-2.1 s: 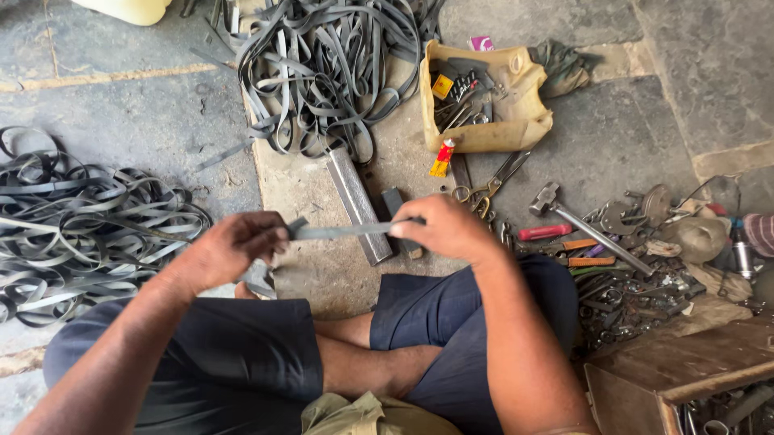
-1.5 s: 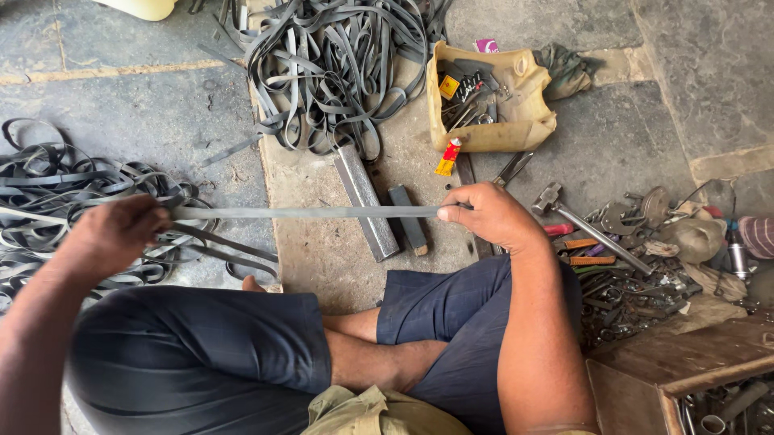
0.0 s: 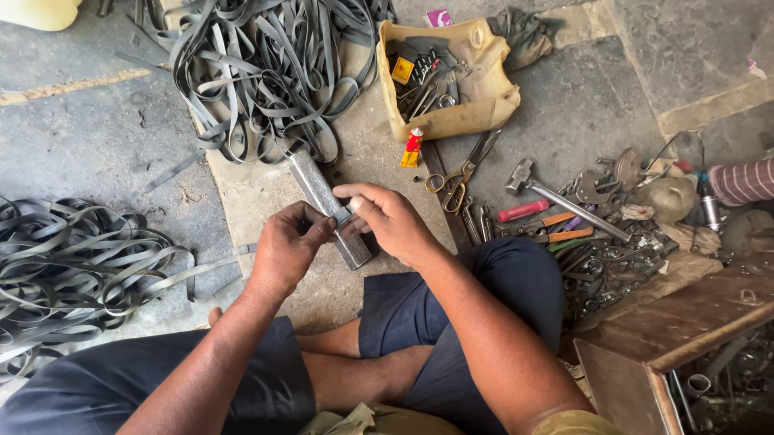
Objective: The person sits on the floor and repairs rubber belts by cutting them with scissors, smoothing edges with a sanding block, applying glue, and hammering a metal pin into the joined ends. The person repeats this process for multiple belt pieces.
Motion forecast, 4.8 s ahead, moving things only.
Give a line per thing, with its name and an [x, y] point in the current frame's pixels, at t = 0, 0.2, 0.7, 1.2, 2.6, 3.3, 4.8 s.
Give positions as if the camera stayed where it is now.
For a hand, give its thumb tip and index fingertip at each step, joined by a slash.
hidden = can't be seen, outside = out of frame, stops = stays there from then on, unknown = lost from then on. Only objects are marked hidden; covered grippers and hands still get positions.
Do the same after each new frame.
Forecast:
left hand: [332, 222]/[327, 231] [333, 222]/[328, 232] [330, 216]/[326, 227] [338, 217]/[335, 213] [335, 227]/[334, 225] [335, 227]/[337, 228] [330, 223]/[329, 225]
right hand: [356, 204]/[337, 194] [359, 201]/[341, 190] [349, 214]/[344, 190] [347, 213]/[350, 203] [363, 208]/[353, 192] [372, 195]/[358, 203] [340, 220]/[339, 212]

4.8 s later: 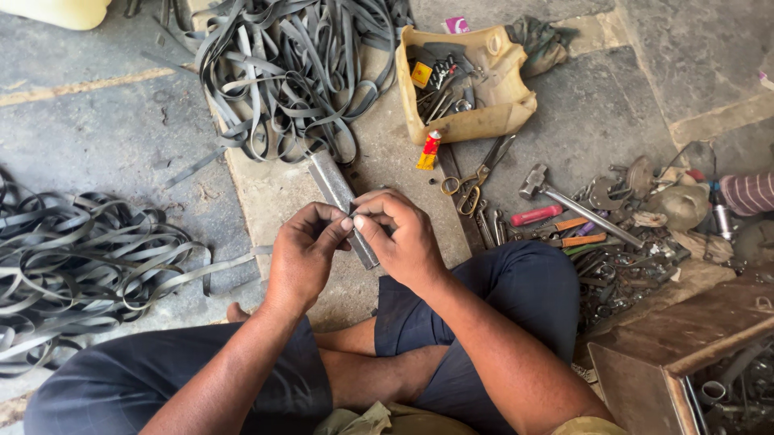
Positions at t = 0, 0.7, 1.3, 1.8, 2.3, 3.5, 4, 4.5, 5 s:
brass-handled scissors: [479, 175] [479, 175] [480, 169] [494, 174] [401, 254] [374, 261] [442, 214] [428, 200] [425, 205]
left hand: [348, 222]/[347, 224] [341, 228]/[340, 221] [337, 223]/[338, 222] [339, 215]/[339, 215] [338, 209]/[339, 210] [346, 219]/[347, 218] [341, 215]/[340, 215] [348, 230]/[346, 227] [357, 235]/[354, 230]
right hand: [359, 219]/[358, 211] [350, 219]/[357, 218] [456, 176]/[475, 172] [476, 187]/[487, 180] [390, 285]/[396, 266] [367, 305]/[380, 293] [426, 241]/[454, 224] [430, 221]/[442, 204] [371, 223]/[360, 225]

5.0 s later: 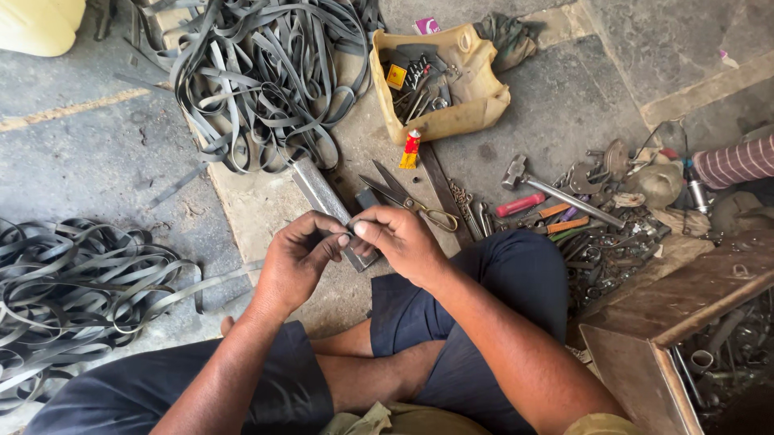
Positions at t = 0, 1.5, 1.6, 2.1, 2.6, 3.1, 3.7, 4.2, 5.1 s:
gray rubber belt strip: [350, 230] [355, 234] [354, 233] [356, 231] [350, 231] [355, 229] [359, 229] [356, 230] [371, 265]
left hand: [345, 239]/[342, 235] [349, 236]/[347, 240] [349, 236]/[348, 240] [348, 232]/[346, 239] [348, 234]/[344, 239] [357, 231]/[359, 216] [351, 238]/[364, 250] [351, 237]/[359, 249] [362, 262]/[362, 248]
right hand: [358, 226]/[348, 229] [365, 229]/[355, 232] [364, 230]/[356, 231] [366, 225]/[356, 231] [358, 236]/[353, 230] [362, 233]/[363, 227] [373, 221]/[358, 215] [362, 232]/[358, 224] [367, 267]/[376, 256]

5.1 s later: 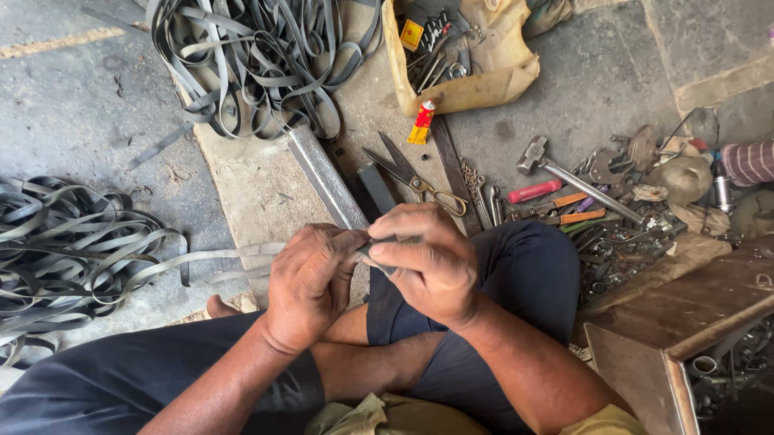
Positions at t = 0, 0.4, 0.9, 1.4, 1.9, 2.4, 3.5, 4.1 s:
gray rubber belt strip: [373, 256] [379, 285] [377, 285] [367, 241] [359, 220] [363, 215] [309, 176] [280, 166]
left hand: [362, 249]/[363, 235] [374, 266]/[379, 251] [375, 268]/[382, 251] [368, 250]/[372, 246] [357, 235]/[362, 243] [361, 230]/[367, 240] [312, 201]/[316, 211] [283, 189]/[287, 193]
right hand: [368, 258]/[379, 248] [380, 290]/[394, 293] [383, 289]/[383, 310] [436, 209]/[456, 189] [529, 206]/[550, 203] [525, 203]/[552, 200] [520, 199]/[545, 202] [510, 196]/[533, 195]

